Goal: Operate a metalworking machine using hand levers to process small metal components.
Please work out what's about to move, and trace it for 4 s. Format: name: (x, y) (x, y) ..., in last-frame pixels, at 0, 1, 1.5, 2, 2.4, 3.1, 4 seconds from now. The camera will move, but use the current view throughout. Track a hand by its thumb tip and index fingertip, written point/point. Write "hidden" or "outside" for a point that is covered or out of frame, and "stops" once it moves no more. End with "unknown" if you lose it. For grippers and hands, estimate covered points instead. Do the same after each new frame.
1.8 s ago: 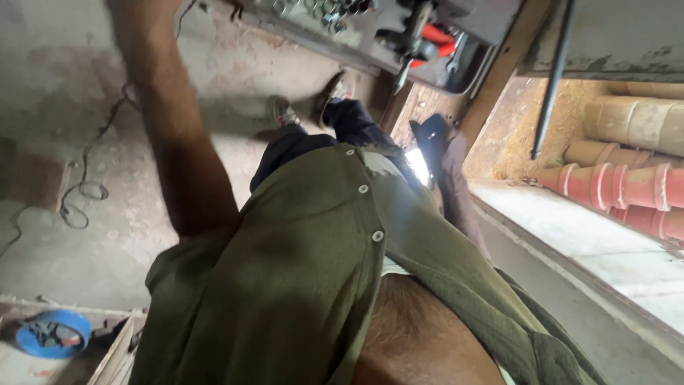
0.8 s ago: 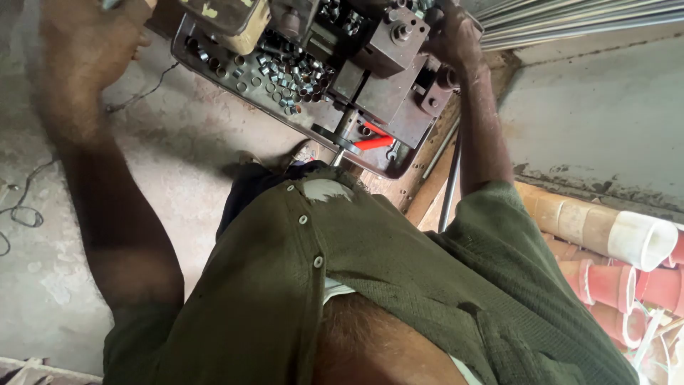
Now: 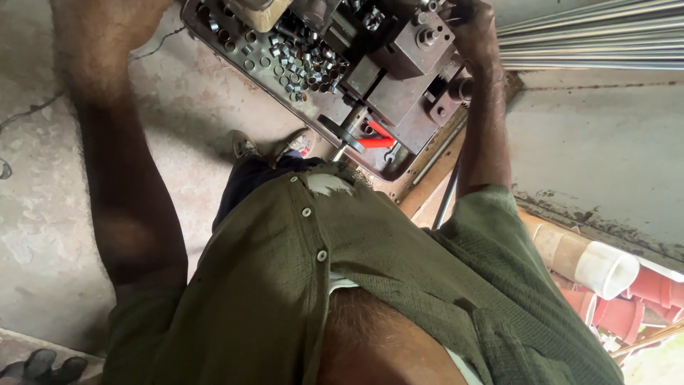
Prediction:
dark lever with cylindrical hub: (449, 192) (449, 192) (449, 192) (449, 192) (449, 192) (425, 175) (432, 178)
right hand: (444, 14)/(443, 6) (452, 23)/(450, 23) (459, 40)/(461, 32) (467, 62)/(467, 49) (469, 123)/(480, 130) (453, 132)/(450, 138) (452, 131)/(447, 138)

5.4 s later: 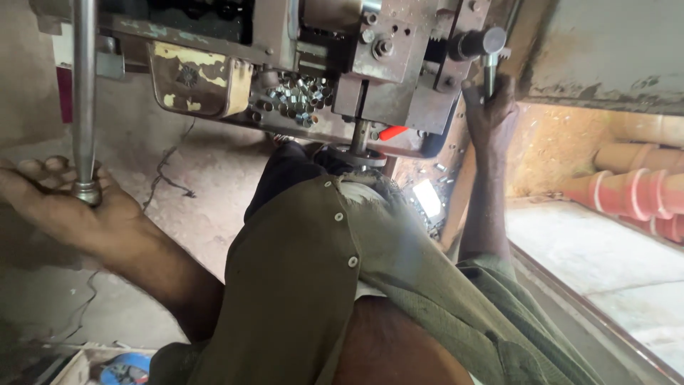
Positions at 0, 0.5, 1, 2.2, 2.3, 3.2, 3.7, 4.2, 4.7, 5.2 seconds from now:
long steel lever: (84, 91) outside (59, 25) (74, 18) (70, 18) (62, 20) (49, 21) (55, 27) (78, 29) (59, 38)
dark lever with cylindrical hub: (491, 83) (530, 153) stops
metal handwheel: (356, 157) (356, 157) (386, 169) (397, 170) (397, 168) (392, 169) (391, 165) (388, 169) (384, 166) (389, 170)
left hand: outside/(8, 156) outside outside (30, 207)/outside (16, 202)/outside (11, 203)/outside outside outside (35, 193)/outside (3, 203)/outside
right hand: (469, 81)/(483, 78) (408, 180)/(405, 177) (376, 172)/(378, 167) (402, 182)/(383, 186) (425, 178)/(397, 180) (438, 176)/(403, 183) (438, 171)/(401, 170) (393, 175)/(388, 168) (378, 173)/(373, 168) (380, 181)/(381, 170)

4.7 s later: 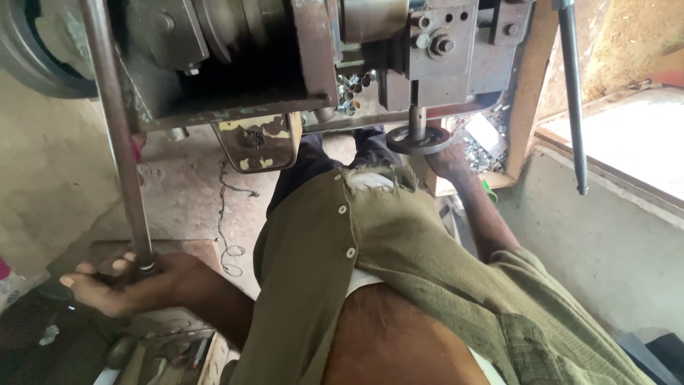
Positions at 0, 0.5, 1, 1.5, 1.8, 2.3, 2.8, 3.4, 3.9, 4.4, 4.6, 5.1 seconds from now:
long steel lever: (115, 112) (107, 122) (115, 128) (115, 127) (120, 127) (108, 126) (110, 127) (119, 126) (117, 128) (119, 131) (119, 132) (134, 129)
left hand: (130, 249)/(79, 281) (115, 260)/(56, 286) (126, 238)/(65, 284) (96, 268)/(82, 266) (125, 240)/(69, 280) (126, 253)/(65, 281) (113, 245)/(61, 284) (123, 247)/(62, 279) (104, 275)/(55, 268) (120, 248)/(65, 283) (122, 247)/(64, 278) (129, 249)/(92, 276)
right hand: (415, 144)/(409, 140) (421, 150)/(420, 137) (482, 131)/(444, 138) (484, 127)/(444, 134) (438, 141)/(420, 154) (412, 158)/(401, 154) (399, 157)/(399, 144) (449, 137)/(431, 144) (485, 125)/(445, 133) (409, 150)/(406, 145) (426, 141)/(422, 134) (417, 146)/(410, 137)

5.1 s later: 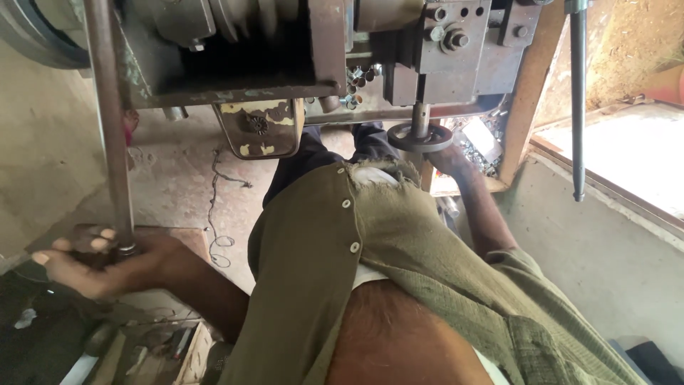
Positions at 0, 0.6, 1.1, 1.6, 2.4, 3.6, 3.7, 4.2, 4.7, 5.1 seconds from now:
long steel lever: (110, 105) (95, 103) (93, 105) (93, 107) (108, 107) (92, 101) (91, 101) (94, 102) (97, 104) (105, 105)
left hand: (99, 235)/(55, 262) (77, 234)/(24, 265) (79, 248)/(19, 253) (86, 240)/(30, 264) (102, 230)/(54, 266) (91, 263)/(25, 262) (84, 267)/(21, 254) (87, 232)/(29, 266) (87, 226)/(34, 265) (99, 233)/(57, 262)
right hand: (409, 144)/(403, 134) (398, 156)/(401, 141) (477, 129)/(440, 136) (475, 128)/(438, 134) (402, 148)/(401, 136) (476, 129)/(439, 137) (476, 129)/(439, 139) (471, 130)/(436, 134) (434, 152)/(420, 150) (405, 143)/(400, 134)

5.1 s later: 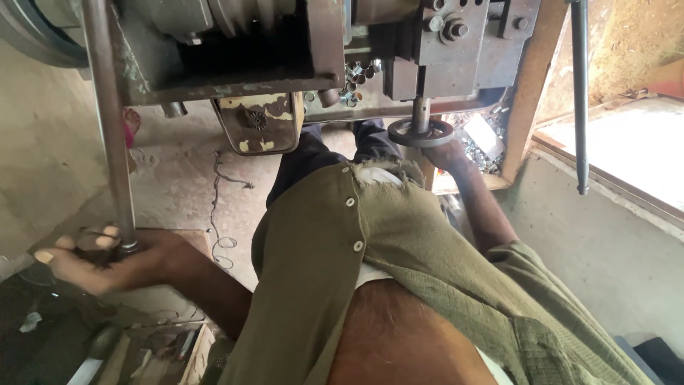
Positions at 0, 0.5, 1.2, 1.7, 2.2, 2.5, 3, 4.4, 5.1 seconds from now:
long steel lever: (108, 104) (93, 100) (95, 93) (99, 92) (98, 94) (112, 99) (94, 96) (96, 103) (121, 107)
left hand: (103, 231)/(62, 260) (75, 233)/(30, 260) (78, 231)/(33, 256) (79, 228)/(35, 254) (94, 224)/(41, 256) (107, 223)/(63, 254) (76, 230)/(32, 256) (75, 236)/(33, 260) (112, 232)/(70, 258)
right hand: (409, 141)/(404, 131) (420, 144)/(419, 126) (482, 121)/(442, 127) (472, 124)/(441, 127) (436, 155)/(422, 155) (412, 138)/(404, 130) (433, 145)/(427, 132) (410, 141)/(410, 135) (414, 141)/(408, 133)

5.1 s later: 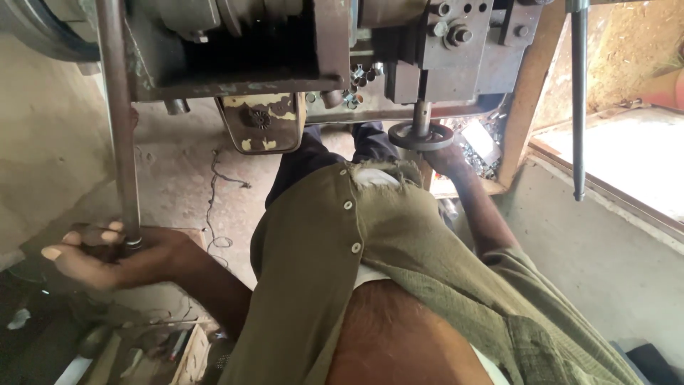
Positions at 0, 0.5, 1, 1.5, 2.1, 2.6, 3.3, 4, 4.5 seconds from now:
long steel lever: (119, 102) (108, 78) (104, 55) (101, 58) (97, 61) (111, 64) (103, 69) stops
left hand: (107, 228)/(63, 253) (76, 224)/(29, 250) (68, 221)/(18, 245) (61, 228)/(18, 245) (57, 227)/(9, 249) (92, 233)/(42, 253) (63, 229)/(18, 253) (79, 231)/(31, 253) (76, 233)/(28, 255)
right hand: (412, 142)/(406, 134) (428, 147)/(425, 134) (481, 124)/(444, 129) (482, 123)/(443, 129) (425, 140)/(418, 134) (414, 137)/(414, 131) (419, 156)/(413, 141) (482, 128)/(445, 141) (395, 154)/(393, 141)

